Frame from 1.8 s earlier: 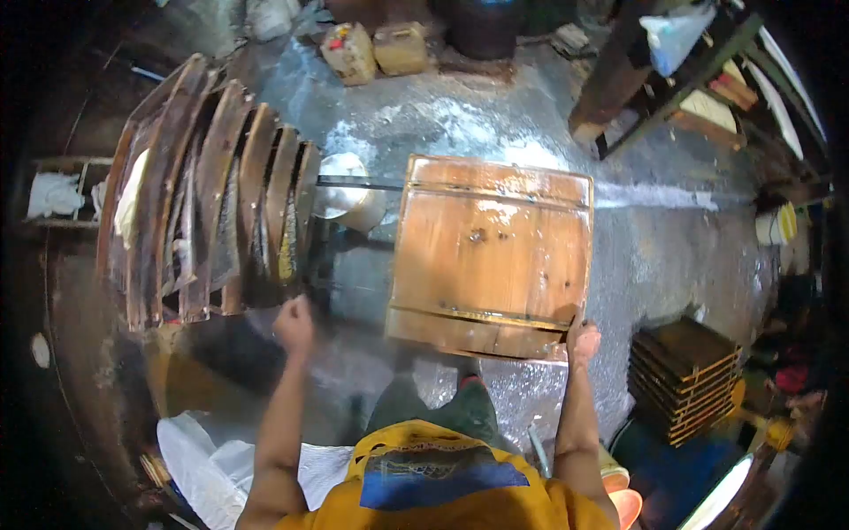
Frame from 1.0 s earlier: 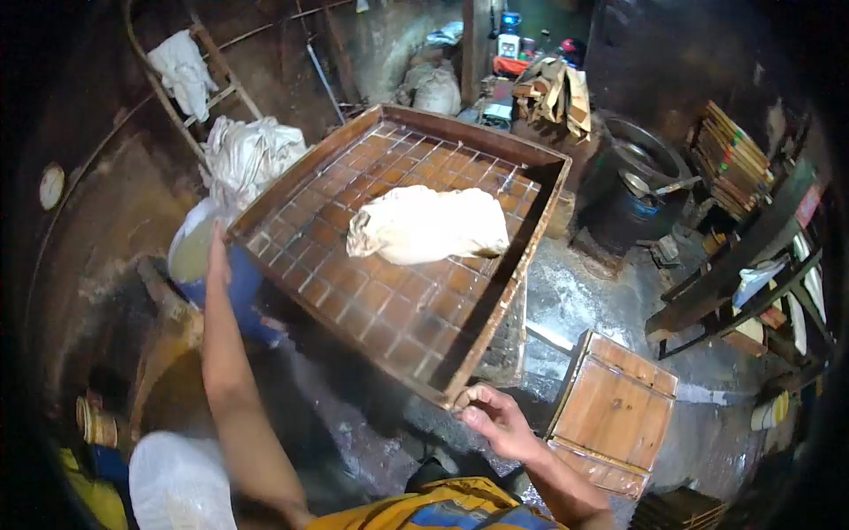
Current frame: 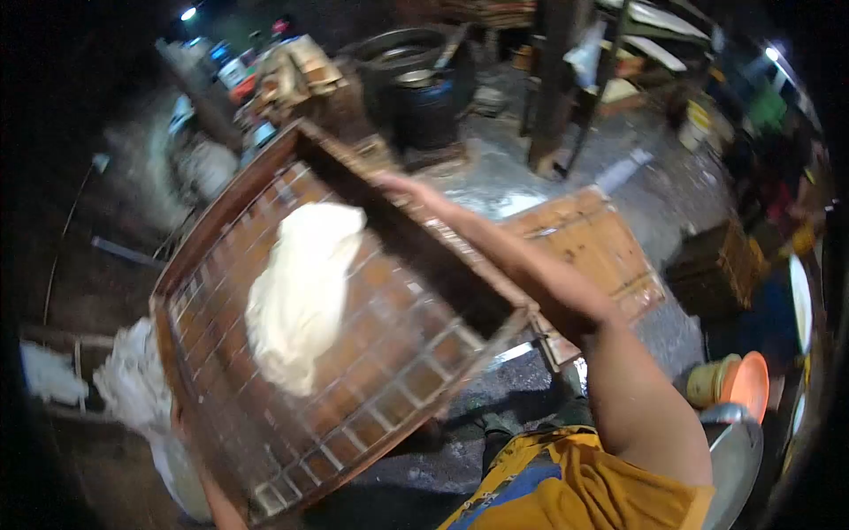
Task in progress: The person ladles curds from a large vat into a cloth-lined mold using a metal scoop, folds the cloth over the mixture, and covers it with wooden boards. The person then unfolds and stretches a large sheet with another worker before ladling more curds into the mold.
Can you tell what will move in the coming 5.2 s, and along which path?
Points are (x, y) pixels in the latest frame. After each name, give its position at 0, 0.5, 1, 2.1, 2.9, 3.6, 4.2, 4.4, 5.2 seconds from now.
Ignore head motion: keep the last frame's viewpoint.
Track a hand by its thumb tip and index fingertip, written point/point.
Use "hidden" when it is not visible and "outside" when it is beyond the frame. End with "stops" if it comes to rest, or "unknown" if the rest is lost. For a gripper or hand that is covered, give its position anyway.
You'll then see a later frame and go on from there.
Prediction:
square wooden mold tray with grid bottom: (332, 318) (469, 279) (590, 239) (579, 252) (584, 277) (589, 286) (572, 271) (567, 267) (558, 261)
cream-white cloth: (305, 291) (443, 282) (606, 239) (608, 230) (609, 250) (609, 260) (599, 245) (597, 243) (574, 235)
left hand: (179, 378)/(187, 363) (294, 407)/(286, 384) (527, 280)/(519, 276) (555, 351)/(553, 360) (548, 362)/(547, 360) (550, 361)/(550, 361) (499, 275)/(505, 283) (498, 255)/(502, 264) (501, 254)/(491, 263)
right hand: (383, 171)/(369, 192) (553, 177)/(528, 190) (640, 211)/(630, 213) (665, 270)/(657, 268) (666, 280)/(658, 282) (667, 281)/(661, 279) (631, 221)/(631, 197) (620, 202)/(615, 181) (593, 265)/(580, 248)

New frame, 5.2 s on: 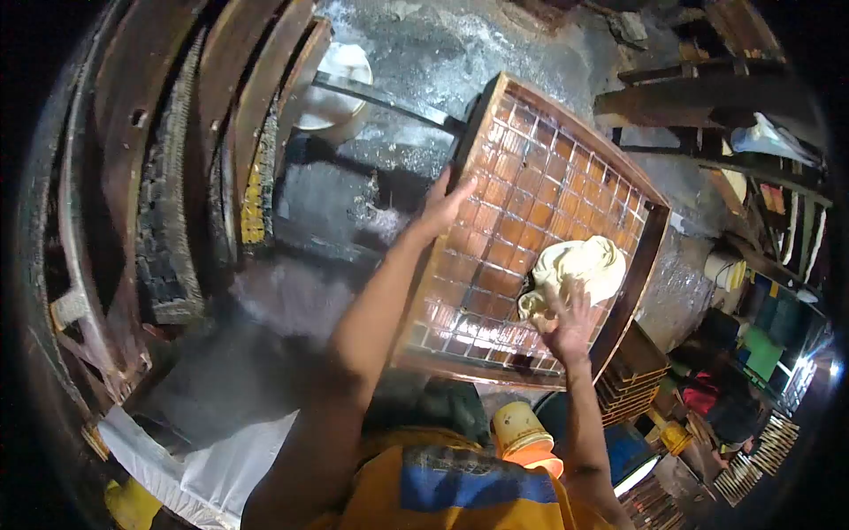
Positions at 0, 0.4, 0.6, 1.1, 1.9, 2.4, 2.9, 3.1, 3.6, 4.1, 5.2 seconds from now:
square wooden mold tray with grid bottom: (528, 238) (545, 236) stops
cream-white cloth: (577, 274) (633, 290) (671, 340) outside (560, 520) (615, 522) (625, 468) (634, 466) (635, 483) (621, 450) (638, 471)
left hand: (473, 180)/(453, 167) (492, 227)/(471, 170) (559, 315)/(577, 240) outside (587, 518)/(574, 511) (644, 507)/(640, 516) (612, 456)/(597, 454) (629, 456)/(623, 461) (641, 478)/(647, 462) (626, 450)/(632, 448) (628, 477)/(636, 469)
right hand: (552, 311)/(564, 281) (647, 333)/(656, 322) (697, 387)/(707, 378) outside outside/(565, 521) outside/(617, 518) (636, 497)/(645, 487) (639, 486)/(649, 476) (636, 494)/(638, 478) (627, 448)/(627, 440) (619, 484)/(625, 477)

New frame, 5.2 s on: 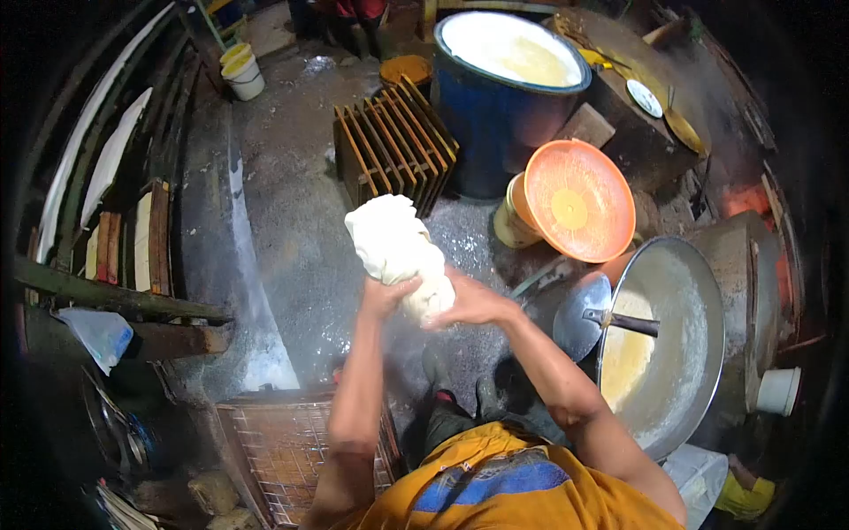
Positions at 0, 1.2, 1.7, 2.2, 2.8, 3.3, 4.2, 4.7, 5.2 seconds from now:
cream-white cloth: (401, 256) outside hidden outside outside outside outside outside outside

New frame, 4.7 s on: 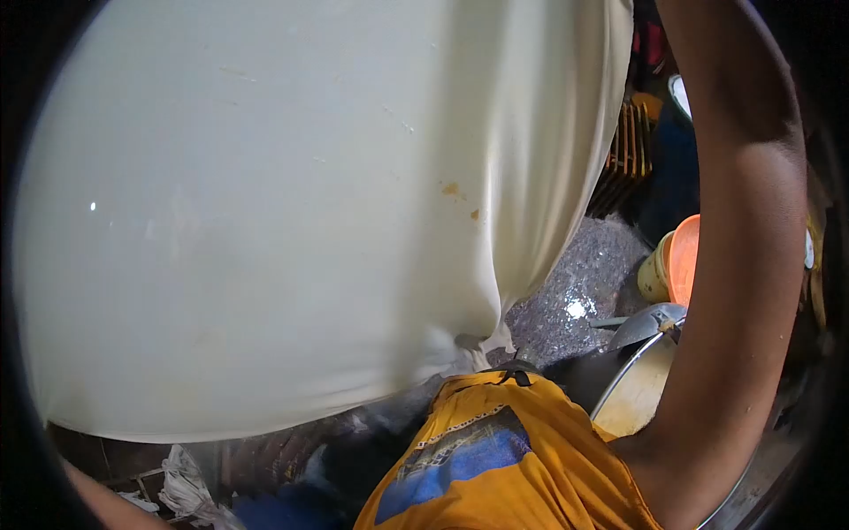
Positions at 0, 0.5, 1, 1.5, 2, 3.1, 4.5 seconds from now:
cream-white cloth: (363, 276) (388, 323) (413, 353) (425, 353) (408, 325) hidden (314, 223)

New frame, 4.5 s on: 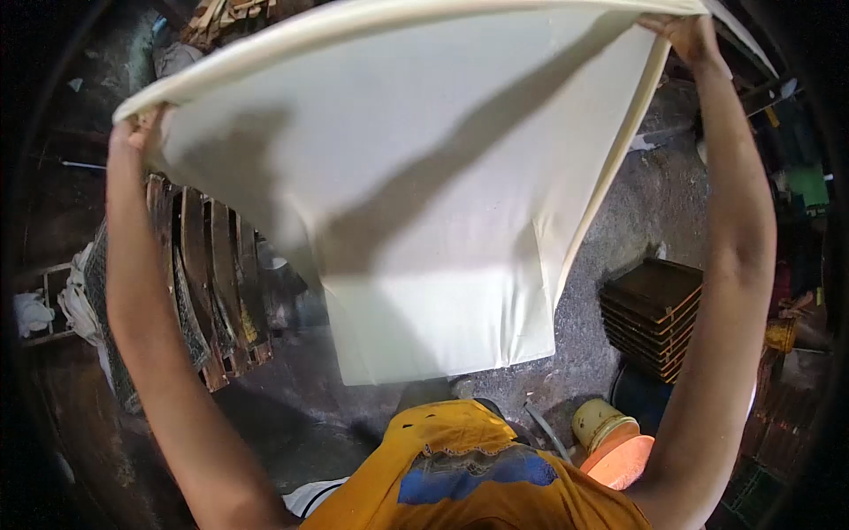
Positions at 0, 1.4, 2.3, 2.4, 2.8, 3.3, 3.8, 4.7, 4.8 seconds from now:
cream-white cloth: (424, 192) (451, 261) (445, 264) (438, 263) (423, 271) (442, 266) stops
wide metal scoop with dark handle: (558, 494) (558, 494) (558, 494) (558, 494) (558, 494) (558, 494) (561, 498) outside (481, 529)
left hand: (136, 101)/(147, 99) (520, 287)/(524, 266) (452, 310)/(449, 299) (372, 282)/(369, 275) (316, 268)/(325, 270) (321, 299)/(315, 294) (347, 317)/(347, 317) (550, 521)/(560, 512) (550, 522)/(560, 513)
right hand: outside (570, 313)/(571, 299) (562, 358)/(564, 348) (532, 350)/(533, 340) (350, 288)/(352, 264) (385, 309)/(388, 288) (566, 521)/(575, 520) outside outside

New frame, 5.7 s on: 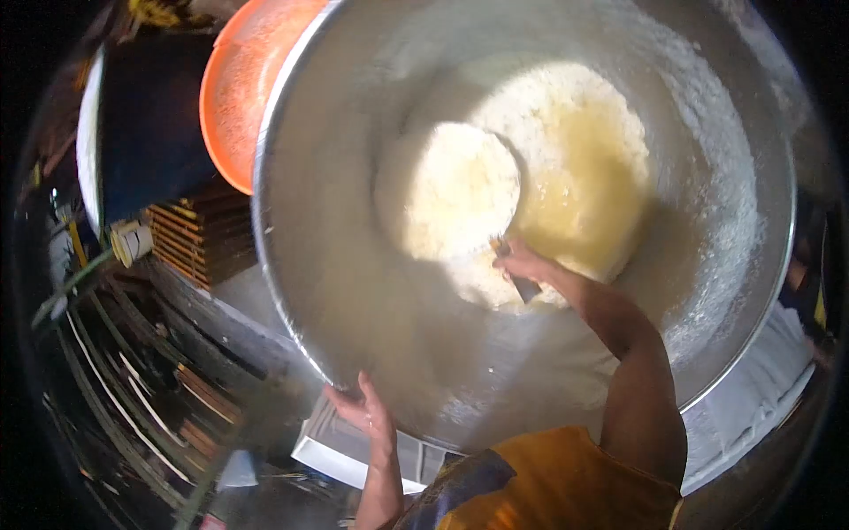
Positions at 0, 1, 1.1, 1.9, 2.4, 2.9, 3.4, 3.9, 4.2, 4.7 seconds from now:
wide metal scoop with dark handle: (454, 192) (388, 473) (407, 503) (284, 488) hidden outside outside (588, 47) (633, 41) hidden
left hand: (362, 375)/(340, 368) (422, 430)/(432, 408) (445, 444)/(448, 414) (433, 392)/(430, 375) (388, 350)/(398, 331) outside outside outside outside (382, 229)/(382, 236)
right hand: (497, 263)/(498, 255) (548, 455)/(551, 452) (555, 444)/(556, 439) (302, 418)/(293, 410) outside outside (572, 33)/(564, 33) (663, 84)/(652, 83) (732, 97)/(722, 95) unknown

